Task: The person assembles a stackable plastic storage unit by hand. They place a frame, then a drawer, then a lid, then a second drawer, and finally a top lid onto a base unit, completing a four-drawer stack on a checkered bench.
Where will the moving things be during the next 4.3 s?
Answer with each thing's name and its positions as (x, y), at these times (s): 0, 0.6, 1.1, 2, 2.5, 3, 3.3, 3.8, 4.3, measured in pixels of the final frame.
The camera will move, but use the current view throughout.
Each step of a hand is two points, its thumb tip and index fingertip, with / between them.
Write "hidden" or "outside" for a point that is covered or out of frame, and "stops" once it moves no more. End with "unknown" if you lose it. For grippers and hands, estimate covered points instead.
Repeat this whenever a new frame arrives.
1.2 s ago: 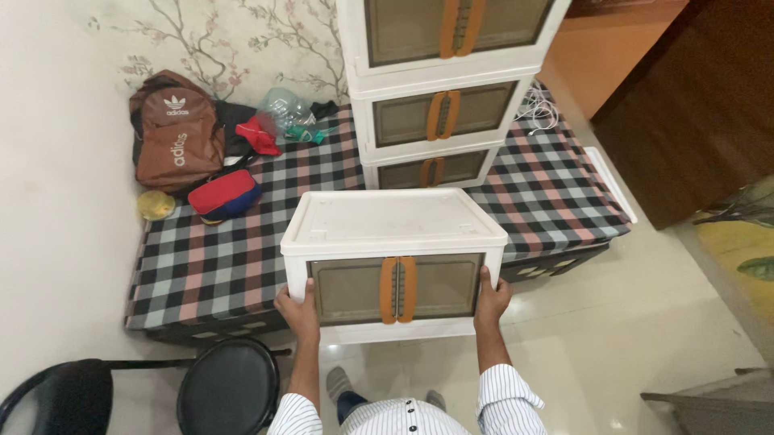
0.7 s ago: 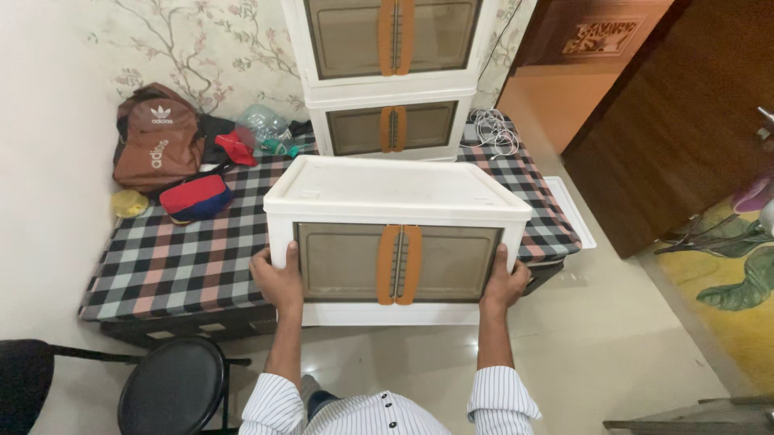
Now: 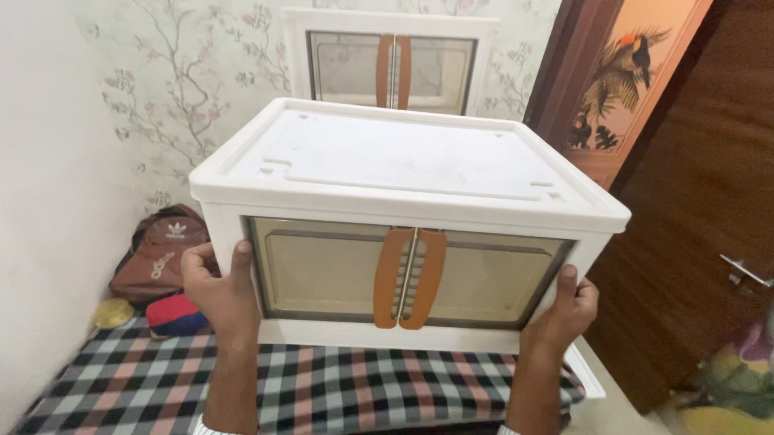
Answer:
white storage box with brown-handled doors: (405, 236) (425, 11) outside outside outside outside outside outside outside
left hand: (245, 241)/(224, 250) (256, 4)/(240, 24) outside outside unknown
right hand: (572, 266)/(567, 273) (607, 52)/(607, 39) outside outside outside outside outside outside outside

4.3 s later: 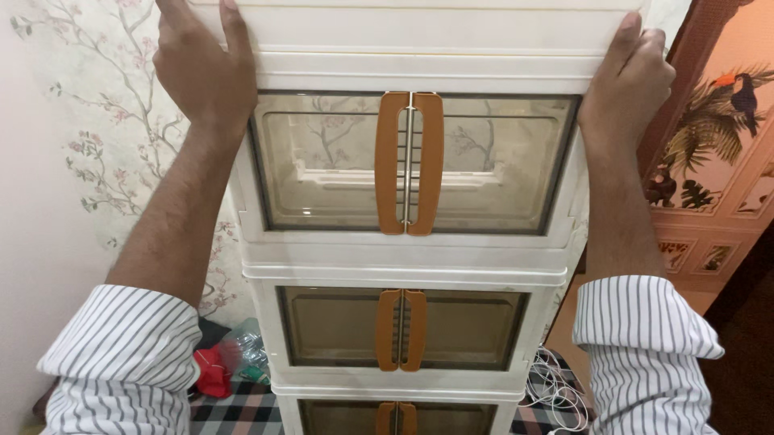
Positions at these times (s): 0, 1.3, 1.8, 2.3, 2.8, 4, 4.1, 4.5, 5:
left hand: (225, 12)/outside (285, 203)/(246, 183) (283, 238)/(246, 226) (289, 313)/(261, 302) (303, 329)/(267, 319) (316, 345)/(268, 335) (319, 349)/(270, 339) (323, 397)/(282, 386) outside
right hand: (636, 26)/(616, 59) (592, 213)/(596, 220) (574, 271)/(579, 267) (552, 367)/(548, 365) (544, 373)/(544, 367) (547, 397)/(551, 388) (534, 410)/(548, 397) (515, 427)/(544, 415) outside

